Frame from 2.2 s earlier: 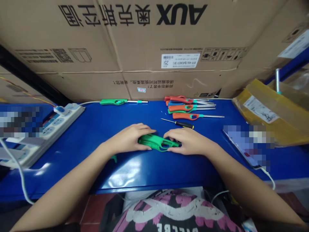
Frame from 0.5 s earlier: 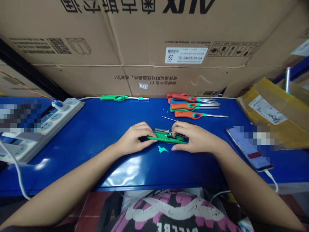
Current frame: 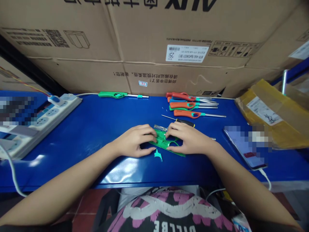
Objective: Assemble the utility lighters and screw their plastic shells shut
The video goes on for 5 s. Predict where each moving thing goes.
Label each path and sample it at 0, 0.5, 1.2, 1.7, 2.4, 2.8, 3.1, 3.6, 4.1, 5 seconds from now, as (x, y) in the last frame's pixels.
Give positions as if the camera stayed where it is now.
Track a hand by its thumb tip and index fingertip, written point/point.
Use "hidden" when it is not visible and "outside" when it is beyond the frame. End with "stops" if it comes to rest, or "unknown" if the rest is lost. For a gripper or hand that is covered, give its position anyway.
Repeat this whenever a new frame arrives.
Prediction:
green plastic lighter shell half: (167, 146) (163, 150) (162, 151) (162, 151) (162, 151) (162, 151) (162, 151) (159, 148) (160, 147) (161, 146)
green plastic lighter shell half: (163, 135) (163, 135) (163, 136) (163, 136) (164, 136) (164, 131) (162, 126) stops
clear lighter fuel tank: (160, 128) (161, 128) (156, 130) (156, 131) (151, 137) (152, 136) (152, 134) (152, 133) (154, 134) (151, 133)
metal nozzle tube with wires: (211, 139) (210, 138) (203, 137) (204, 137) hidden hidden hidden (206, 141) stops
left hand: (155, 148)/(158, 145) (157, 144)/(162, 138) (158, 133)/(160, 127) (157, 132)/(160, 129) (153, 140)/(158, 137) (155, 140)/(159, 135) (154, 137)/(158, 130) (152, 134)/(155, 132) (154, 150)/(155, 145) (147, 129)/(155, 129)
right hand: (168, 146)/(168, 140) (169, 136)/(169, 135) (167, 132)/(166, 133) (167, 131)/(167, 133) (169, 136)/(170, 139) (177, 125)/(176, 129) (174, 133)/(174, 135) (166, 158)/(164, 146) (165, 147)/(168, 142) (177, 132)/(178, 132)

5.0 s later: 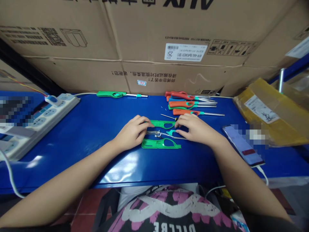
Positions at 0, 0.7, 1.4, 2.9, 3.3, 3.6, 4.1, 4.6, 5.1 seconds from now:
green plastic lighter shell half: (160, 144) (160, 144) (162, 141) (160, 137) stops
clear lighter fuel tank: (151, 132) (149, 130) (142, 127) stops
metal nozzle tube with wires: (181, 138) (184, 135) (186, 131) (186, 136) (185, 136) (186, 136) (200, 132) stops
left hand: (146, 128)/(154, 128) (150, 131)/(155, 130) (156, 143)/(156, 139) (156, 140)/(157, 134) (156, 139)/(157, 135) (156, 140)/(156, 134) (158, 135)/(160, 135) (160, 136)/(162, 135) (161, 135)/(162, 134)
right hand: (176, 131)/(177, 130) (184, 135)/(181, 135) (181, 131)/(182, 131) (181, 137)/(177, 138) (180, 136)/(177, 139) (180, 136)/(176, 138) (172, 140)/(169, 135) (171, 139)/(168, 138) (170, 140)/(169, 139)

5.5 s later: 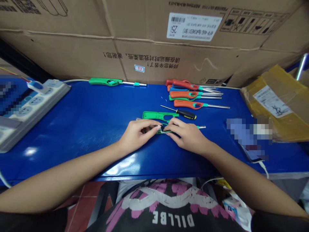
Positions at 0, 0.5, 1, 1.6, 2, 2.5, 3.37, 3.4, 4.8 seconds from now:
right hand: (168, 133)/(164, 131) (168, 134)/(166, 131) (165, 134)/(167, 132) (165, 134)/(166, 131) (166, 132)/(165, 131) (166, 132)/(166, 132) (167, 132)/(166, 132) (168, 131)/(166, 131) (173, 134)/(172, 135)

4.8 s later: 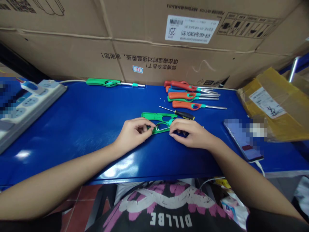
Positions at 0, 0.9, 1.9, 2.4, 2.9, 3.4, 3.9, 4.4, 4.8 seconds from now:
metal nozzle tube with wires: (199, 126) (179, 126) (195, 125) (197, 125) (177, 129) (176, 131) (176, 131) (176, 132) (179, 137)
right hand: (172, 135)/(170, 136) (179, 126)/(175, 127) (166, 134)/(163, 133) (171, 134)/(169, 135) (173, 131)/(171, 131) (174, 130)/(175, 132) (175, 125)/(172, 123) (176, 123)/(171, 123) (177, 124)/(172, 122)

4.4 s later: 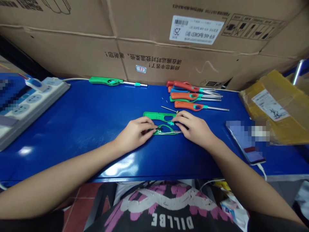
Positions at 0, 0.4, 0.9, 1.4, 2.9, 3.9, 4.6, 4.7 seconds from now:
small teal trigger piece: (171, 123) (172, 124) (174, 127) (173, 129) (164, 132) stops
metal nozzle tube with wires: (178, 132) (182, 138) (182, 138) (182, 138) (176, 137) (176, 137) hidden hidden
left hand: (155, 130)/(159, 131) (157, 132)/(159, 132) (157, 133)/(159, 132) (156, 133)/(159, 132) (157, 132)/(158, 131) (157, 135)/(161, 131) (155, 137)/(159, 131) (155, 138)/(159, 131)
right hand: (178, 123)/(173, 123) (179, 124)/(175, 122) (180, 126)/(174, 125) (179, 127)/(177, 129) (171, 135)/(170, 136) (171, 135)/(171, 137) (169, 136)/(168, 138) (169, 136)/(168, 138)

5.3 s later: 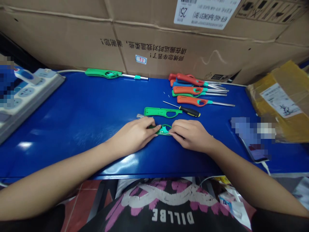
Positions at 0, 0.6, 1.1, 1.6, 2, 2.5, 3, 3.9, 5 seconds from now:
clear lighter fuel tank: (141, 116) (141, 116) (141, 116) (141, 116) (141, 116) (141, 116) (141, 116) (143, 118) (156, 132)
left hand: (157, 134)/(161, 129) (157, 135)/(161, 128) (158, 136)/(161, 129) (159, 137)/(167, 130) (158, 136)/(166, 130) (158, 136)/(165, 130) (159, 135)/(165, 119) (148, 120)/(148, 118) (160, 129)/(157, 139)
right hand: (172, 133)/(171, 135) (172, 133)/(173, 135) (171, 134)/(172, 134) (174, 133)/(170, 133) (172, 135)/(172, 135) (169, 136)/(167, 133) (169, 135)/(163, 129) (170, 135)/(167, 131) (171, 131)/(168, 132)

